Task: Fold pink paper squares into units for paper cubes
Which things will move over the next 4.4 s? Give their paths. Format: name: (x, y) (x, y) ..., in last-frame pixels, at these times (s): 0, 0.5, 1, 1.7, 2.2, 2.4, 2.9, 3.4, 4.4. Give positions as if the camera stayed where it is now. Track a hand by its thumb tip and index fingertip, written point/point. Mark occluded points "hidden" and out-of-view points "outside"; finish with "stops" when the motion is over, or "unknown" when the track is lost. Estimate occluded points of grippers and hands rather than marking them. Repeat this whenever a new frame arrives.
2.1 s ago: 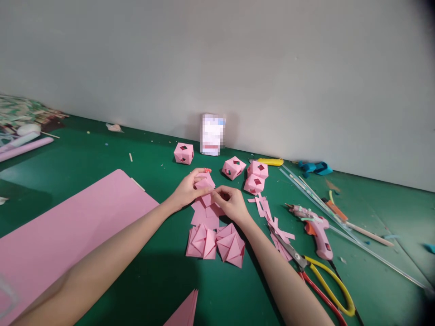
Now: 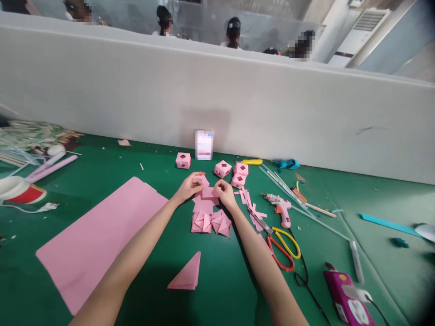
partly folded pink paper square: (209, 192) (210, 190) (207, 184) (203, 185) stops
right hand: (216, 189)/(216, 190) (218, 187)/(219, 190) (214, 184)/(212, 182) (204, 191)/(208, 187) (207, 188)/(208, 186) (207, 187)/(207, 186) (205, 190)/(207, 187) (209, 186)/(209, 187) (213, 192)/(205, 185)

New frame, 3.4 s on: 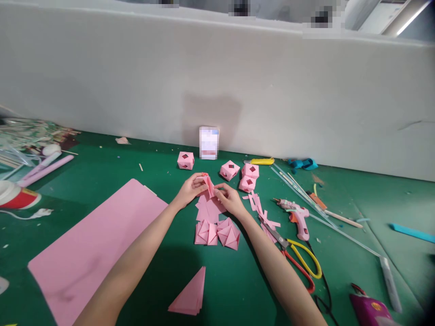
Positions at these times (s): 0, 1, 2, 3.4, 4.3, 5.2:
partly folded pink paper square: (209, 187) (208, 188) (212, 188) (211, 186) (208, 198) (209, 198)
left hand: (209, 186)/(207, 176) (209, 186)/(205, 176) (214, 196)/(213, 178) (217, 194)/(205, 166) (211, 205)/(192, 174) (211, 206)/(189, 175)

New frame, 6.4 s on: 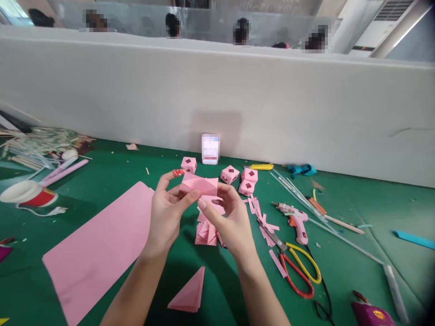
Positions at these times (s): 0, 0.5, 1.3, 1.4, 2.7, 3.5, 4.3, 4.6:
partly folded pink paper square: (200, 186) (209, 192) (209, 194) (209, 194) (211, 191) (211, 191) (211, 195) (210, 194)
left hand: (200, 190)/(182, 173) (210, 196)/(195, 175) (208, 197)/(195, 174) (208, 197)/(195, 174) (205, 193)/(192, 176) (206, 194)/(194, 180) (211, 195)/(204, 183) (209, 196)/(201, 186)
right hand: (199, 201)/(206, 187) (213, 197)/(216, 200) (212, 196)/(221, 208) (213, 196)/(222, 208) (216, 192)/(216, 203) (215, 192)/(213, 201) (209, 197)/(209, 204) (215, 201)/(216, 207)

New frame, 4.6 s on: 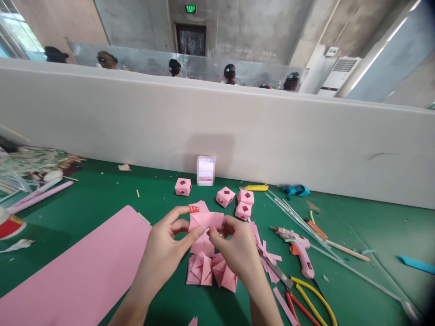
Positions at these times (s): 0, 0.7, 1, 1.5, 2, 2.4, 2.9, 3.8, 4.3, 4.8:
partly folded pink paper square: (206, 221) (204, 220) (203, 222) (214, 208) (196, 217) (198, 223) (199, 227) (193, 224) (190, 229) (192, 222)
left hand: (204, 223)/(196, 211) (201, 223)/(193, 206) (199, 226)/(194, 206) (188, 211)/(179, 195) (187, 208)/(182, 196) (192, 220)/(189, 195) (194, 223)/(188, 195) (194, 221)/(189, 200) (194, 221)/(191, 203) (192, 220)/(185, 201)
right hand: (211, 228)/(212, 235) (210, 225)/(208, 233) (210, 224)/(213, 238) (220, 218)/(221, 229) (196, 231)/(195, 225) (203, 230)/(200, 223) (208, 226)/(204, 238) (206, 227)/(207, 225) (200, 233)/(199, 229) (199, 229)/(202, 227)

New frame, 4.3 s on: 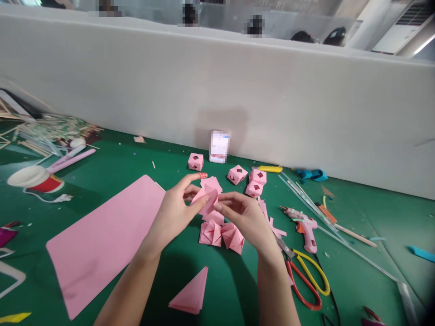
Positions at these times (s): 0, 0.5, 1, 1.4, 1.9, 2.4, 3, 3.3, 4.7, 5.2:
left hand: (209, 193)/(207, 177) (209, 191)/(201, 173) stops
right hand: (216, 204)/(214, 200) (216, 200)/(217, 199) (214, 197)/(218, 202) (214, 196)/(221, 206) (211, 199)/(219, 206) (218, 195)/(219, 202) (222, 195)/(220, 196) (222, 193)/(220, 197) (208, 203)/(210, 216) (221, 195)/(221, 204)

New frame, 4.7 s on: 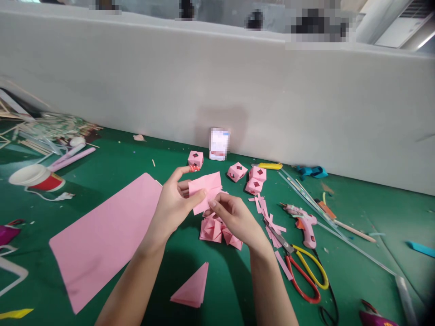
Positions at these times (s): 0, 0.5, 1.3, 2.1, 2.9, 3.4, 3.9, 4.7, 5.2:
left hand: (207, 190)/(199, 169) (208, 189)/(201, 171) (206, 183)/(197, 165) (214, 187)/(207, 172) (211, 190)/(205, 172) (212, 194)/(208, 175) (211, 197)/(208, 176) (210, 196)/(208, 176) (208, 196)/(205, 174)
right hand: (208, 200)/(210, 213) (221, 192)/(221, 201) (225, 191)/(219, 193) (216, 196)/(217, 197) (216, 200)/(219, 198) (220, 192)/(220, 197) (223, 192)/(227, 201) (218, 196)/(219, 200) (214, 200)/(218, 195)

